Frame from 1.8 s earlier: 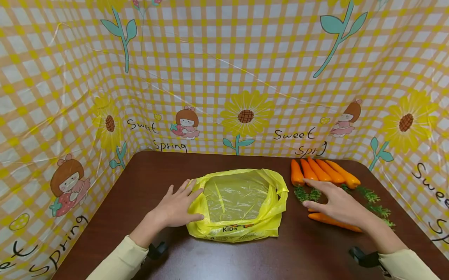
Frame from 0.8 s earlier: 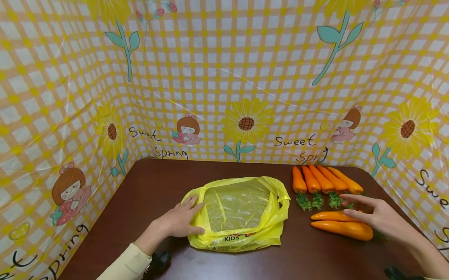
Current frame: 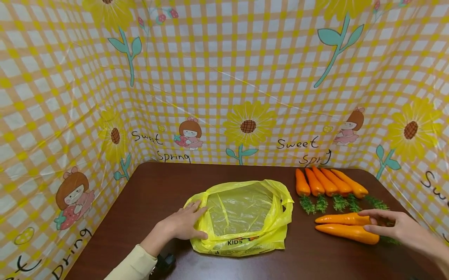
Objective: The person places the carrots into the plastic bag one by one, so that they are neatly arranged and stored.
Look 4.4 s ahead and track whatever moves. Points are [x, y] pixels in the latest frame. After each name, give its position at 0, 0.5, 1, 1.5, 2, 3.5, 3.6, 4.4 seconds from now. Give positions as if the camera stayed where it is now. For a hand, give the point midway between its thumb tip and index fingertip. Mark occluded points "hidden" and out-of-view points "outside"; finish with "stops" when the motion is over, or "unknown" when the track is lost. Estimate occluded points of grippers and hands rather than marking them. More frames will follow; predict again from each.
orange carrot with green leaves: [353, 233] [353, 233] [353, 233] [352, 232] [352, 233] [355, 230] [355, 229] [336, 214]
right hand: [369, 216] [377, 220] [377, 225] [376, 230] [376, 230] [382, 226] [382, 224] [361, 208]

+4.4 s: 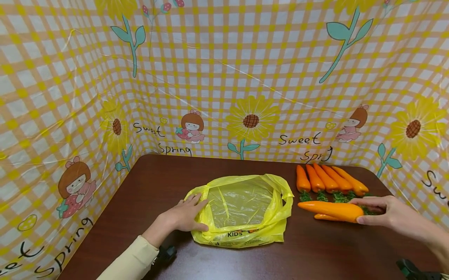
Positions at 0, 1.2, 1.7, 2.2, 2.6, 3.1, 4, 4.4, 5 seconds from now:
orange carrot with green leaves: [337, 210] [294, 191] [275, 187] [257, 181] [247, 180] [236, 182] [241, 190] stops
right hand: [361, 205] [318, 188] [299, 183] [281, 178] [270, 178] [259, 182] [264, 188] stops

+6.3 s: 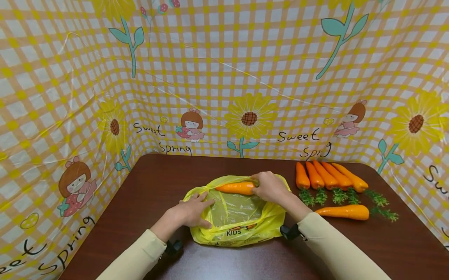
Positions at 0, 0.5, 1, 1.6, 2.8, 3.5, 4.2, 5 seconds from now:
right hand: [262, 183] [270, 179] [288, 178] [311, 180] [341, 188] [352, 195] [361, 200] [359, 203]

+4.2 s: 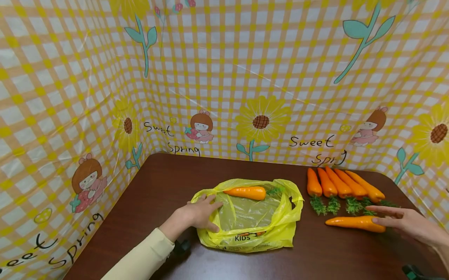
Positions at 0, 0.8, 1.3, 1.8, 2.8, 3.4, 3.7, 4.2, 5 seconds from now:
orange carrot with green leaves: [360, 222] [360, 222] [360, 223] [360, 223] [357, 217] [355, 213] [352, 208] [346, 200] [325, 191]

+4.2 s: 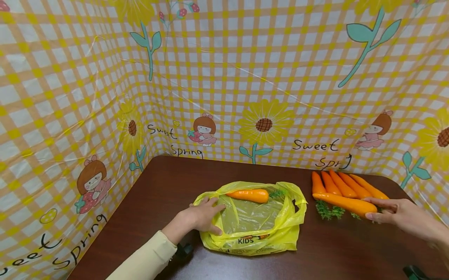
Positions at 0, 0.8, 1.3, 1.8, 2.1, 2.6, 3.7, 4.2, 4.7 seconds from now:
orange carrot with green leaves: [350, 204] [329, 194] [312, 187] [297, 184] [284, 183] [266, 185] [249, 196] [252, 200] [253, 202]
right hand: [374, 201] [350, 194] [334, 186] [318, 183] [306, 182] [287, 184] [268, 196] [273, 198] [275, 199]

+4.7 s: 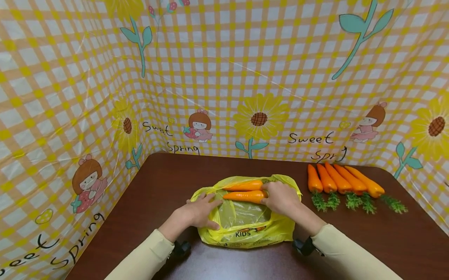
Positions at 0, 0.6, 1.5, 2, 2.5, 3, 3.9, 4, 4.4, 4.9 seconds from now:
right hand: [271, 194] [272, 193] [287, 176] [309, 168] [324, 171] [325, 175] [326, 181] [326, 182] [325, 182] [324, 187]

